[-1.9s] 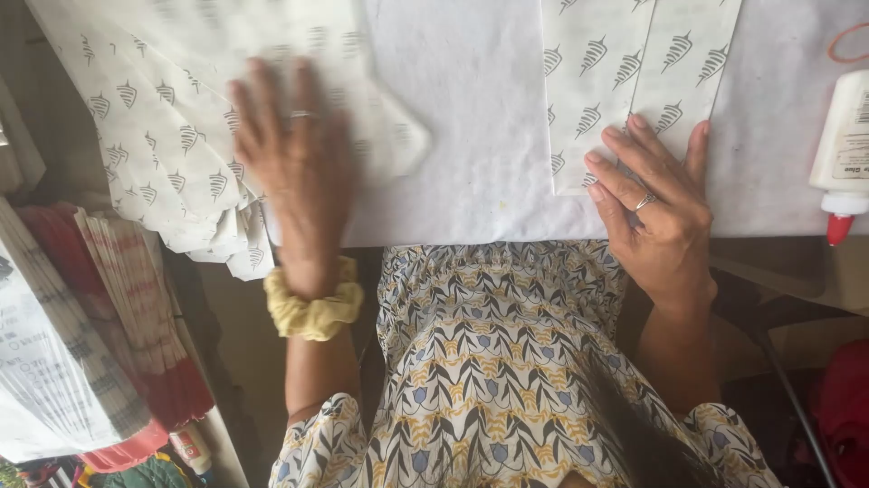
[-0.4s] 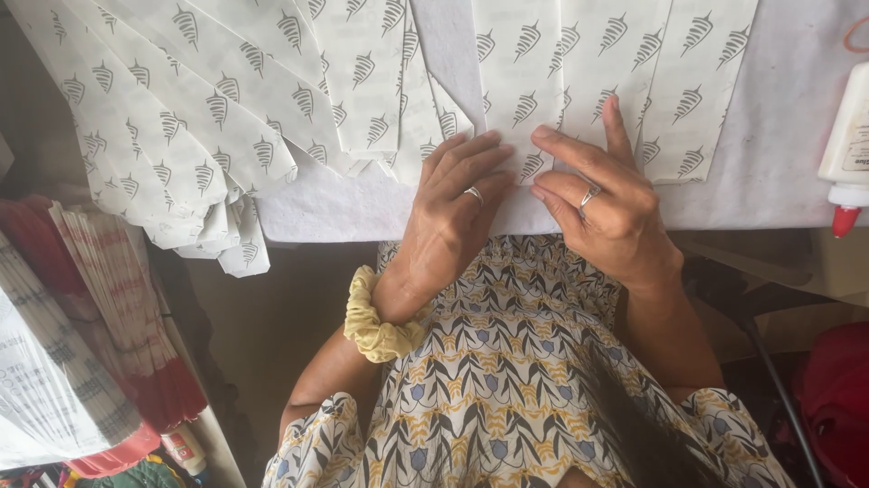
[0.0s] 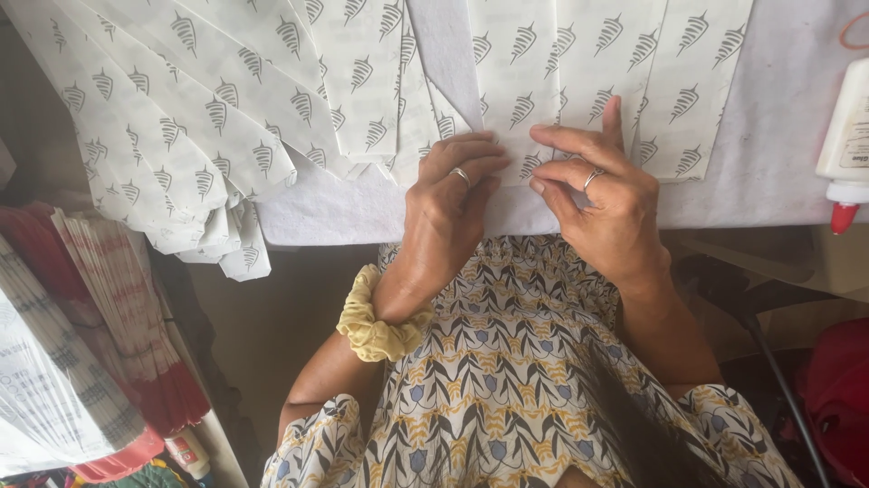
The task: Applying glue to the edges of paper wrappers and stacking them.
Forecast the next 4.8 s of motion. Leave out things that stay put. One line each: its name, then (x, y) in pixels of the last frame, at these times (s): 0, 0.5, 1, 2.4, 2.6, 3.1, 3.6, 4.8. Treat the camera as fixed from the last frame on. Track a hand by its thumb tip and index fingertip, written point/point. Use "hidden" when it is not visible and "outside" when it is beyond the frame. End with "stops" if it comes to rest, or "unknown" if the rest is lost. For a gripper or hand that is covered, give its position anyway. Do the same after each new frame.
white printed paper wrapper: hidden hidden (366, 69) (442, 95) (434, 95) (429, 95) (428, 98) (394, 108)
fanned pile of printed paper wrappers: (210, 115) (210, 115) (205, 126) (184, 138) (181, 140) (178, 142) (178, 142) (157, 153)
left hand: (497, 170)/(507, 161) (486, 185)/(535, 153) (442, 130)/(432, 81) (404, 143)/(408, 107) (365, 135)/(363, 101) (431, 196)/(432, 176) (441, 185)/(435, 180) (289, 107)/(264, 121)
right hand: (532, 169)/(535, 175) (590, 172)/(586, 155) (510, 177)/(511, 149) (458, 195)/(454, 167) (454, 191)/(451, 163) (456, 196)/(459, 182) (456, 172)/(470, 188) (472, 176)/(447, 166)

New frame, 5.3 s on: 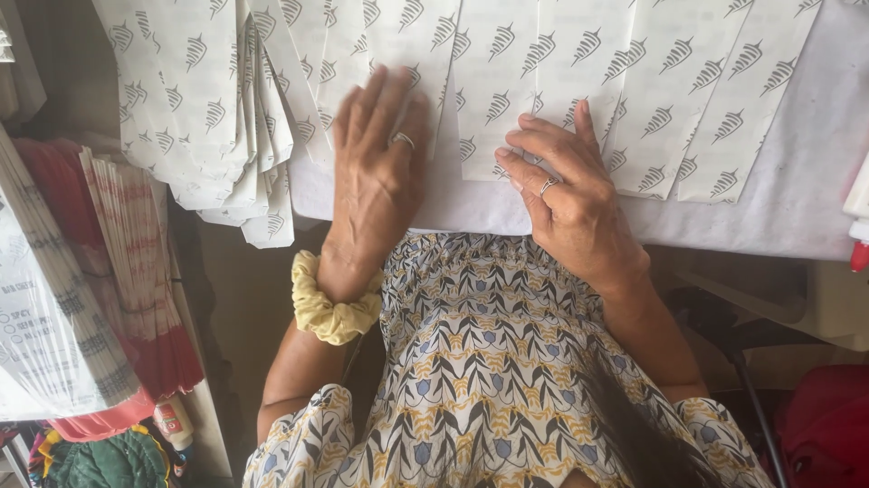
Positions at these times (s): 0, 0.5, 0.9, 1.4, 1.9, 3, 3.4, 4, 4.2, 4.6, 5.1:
white printed paper wrapper: (411, 68) (430, 85) (432, 86) (431, 85) (442, 52) stops
white printed paper wrapper: hidden hidden hidden hidden hidden (157, 50) (119, 44) (365, 66) (364, 74) stops
fanned pile of printed paper wrappers: (217, 108) (217, 108) (217, 108) (217, 108) (207, 111) (195, 105) (196, 119) stops
left hand: (410, 115)/(423, 97) (414, 159)/(415, 138) (415, 175)/(416, 155) (415, 157)/(412, 149) (352, 71)/(283, 54) (114, 63)/(62, 38) (52, 53)/(77, 78) (357, 114)/(338, 90) (355, 123)/(337, 99) (346, 167)/(347, 145) (352, 165)/(347, 149)
right hand: (516, 167)/(498, 157) (518, 161)/(484, 146) (433, 175)/(442, 172) (434, 156)/(445, 165) (441, 160)/(442, 157) (444, 156)/(442, 159) (444, 157)/(441, 159) (445, 162)/(440, 157) (451, 156)/(430, 150) (371, 180)/(376, 162) (373, 174)/(379, 160)

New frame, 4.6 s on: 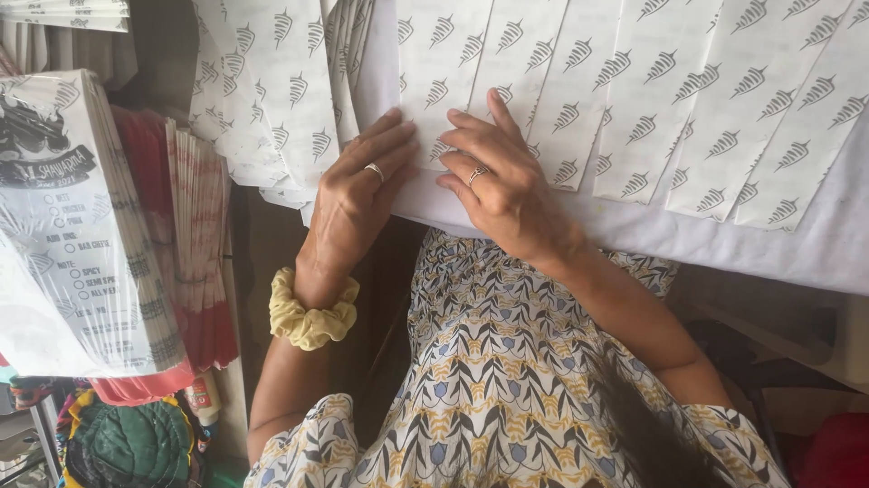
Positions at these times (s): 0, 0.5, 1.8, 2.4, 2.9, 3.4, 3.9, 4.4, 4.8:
white printed paper wrapper: (440, 76) (439, 81) (440, 83) (494, 35) stops
left hand: (412, 163)/(417, 142) (417, 162)/(416, 145) (430, 149)/(419, 136) (442, 154)/(459, 140) (741, 207)/(754, 202) (772, 209)/(755, 216) (746, 241)/(770, 203) (785, 215)/(768, 206) (769, 203)/(764, 210)
right hand: (432, 178)/(442, 161) (434, 172)/(444, 159) (432, 149)/(445, 149) (461, 163)/(474, 138) outside outside (860, 262)/outside outside (851, 263)/outside

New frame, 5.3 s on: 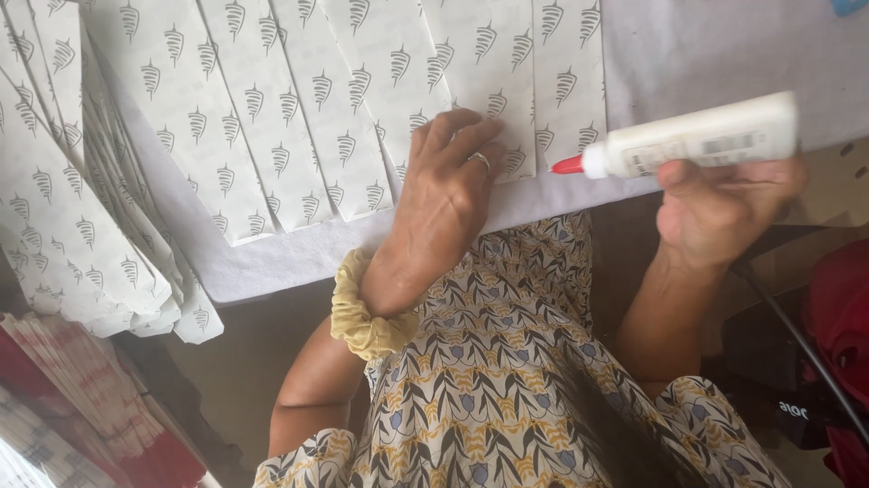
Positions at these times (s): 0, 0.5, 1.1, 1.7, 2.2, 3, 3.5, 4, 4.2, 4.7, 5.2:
white glue bottle with red nozzle: (690, 140) (570, 156) (576, 156) (585, 146) (475, 172) (512, 167) (445, 175) (371, 194) (436, 175) (389, 193) (339, 196)
left hand: (500, 152)/(494, 154) (511, 187)/(499, 152) (475, 174)/(498, 152) (426, 167)/(419, 181) (434, 202)/(413, 192) (409, 184)/(425, 170) (357, 205)/(343, 191) (359, 217)/(339, 187) (355, 208)/(341, 192) (329, 201)/(339, 194) (295, 214)/(282, 209)
right hand: (668, 163)/(723, 120) (546, 178)/(593, 151) (555, 175)/(602, 145) (579, 168)/(625, 134) (472, 195)/(543, 186) (520, 179)/(546, 153) (462, 186)/(484, 151) (399, 202)/(417, 164) (457, 185)/(479, 147) (416, 200)/(434, 168) (381, 198)/(396, 163)

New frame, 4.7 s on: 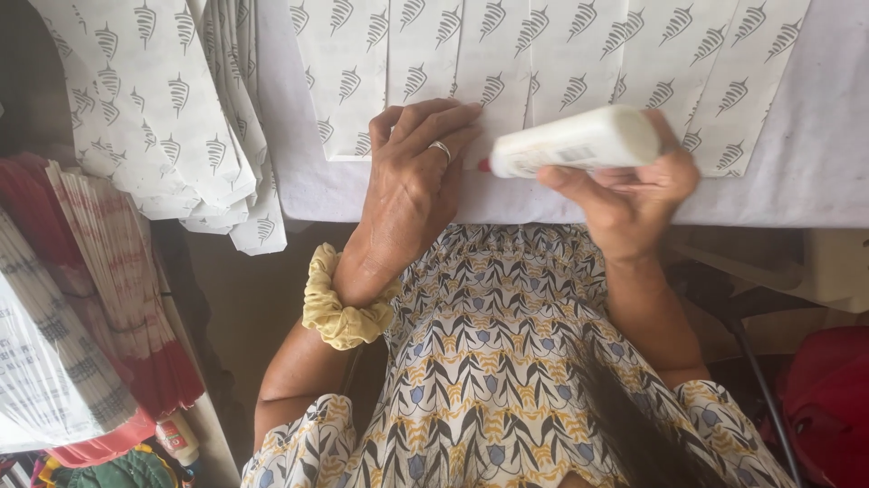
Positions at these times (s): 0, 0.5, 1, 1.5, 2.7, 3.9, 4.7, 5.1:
white glue bottle with red nozzle: (574, 144) (549, 126) (464, 126) (493, 130) (365, 115) (521, 87) outside outside
left hand: (466, 139)/(478, 135) (415, 144)/(410, 133) (414, 167)/(406, 130) (411, 139)/(410, 131) (333, 173)/(325, 112) (306, 128)/(327, 108) (715, 164)/(706, 172) (701, 170)/(704, 163)
right hand: (554, 164)/(592, 136) (531, 150)/(567, 117) (443, 155)/(484, 120) (474, 153)/(513, 126) (352, 152)/(378, 105) (503, 120)/(538, 73) (775, 159)/(787, 156) (752, 163)/(765, 158)

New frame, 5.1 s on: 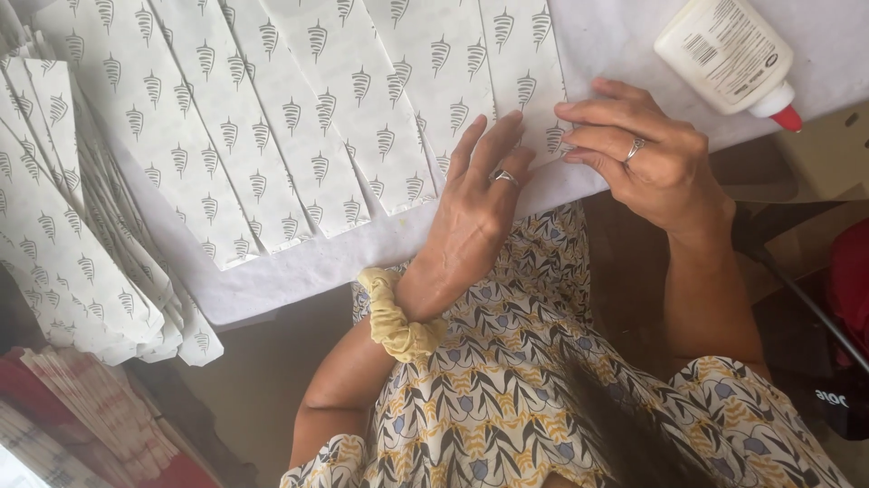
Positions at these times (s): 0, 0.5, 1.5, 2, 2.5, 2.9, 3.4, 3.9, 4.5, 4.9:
white printed paper wrapper: (524, 76) (524, 84) (527, 94) stops
white printed paper wrapper: (444, 76) (444, 76) (444, 76) (444, 76) (444, 76) (444, 76) (450, 115) stops
left hand: (523, 170)/(516, 166) (508, 171)/(520, 170) (511, 157)/(511, 160) (524, 149)/(514, 140) (498, 161)/(515, 159) (455, 197)/(451, 181) (452, 201)/(449, 189) (447, 185)/(449, 188) (437, 180)/(432, 185) (470, 172)/(445, 165)
right hand: (562, 148)/(567, 141) (564, 152)/(571, 147) (526, 144)/(570, 125) (562, 124)/(573, 131) (573, 121)/(570, 126) (487, 187)/(484, 174) (497, 178)/(497, 176) (494, 160)/(502, 176) (469, 170)/(491, 155) (489, 156)/(491, 154)

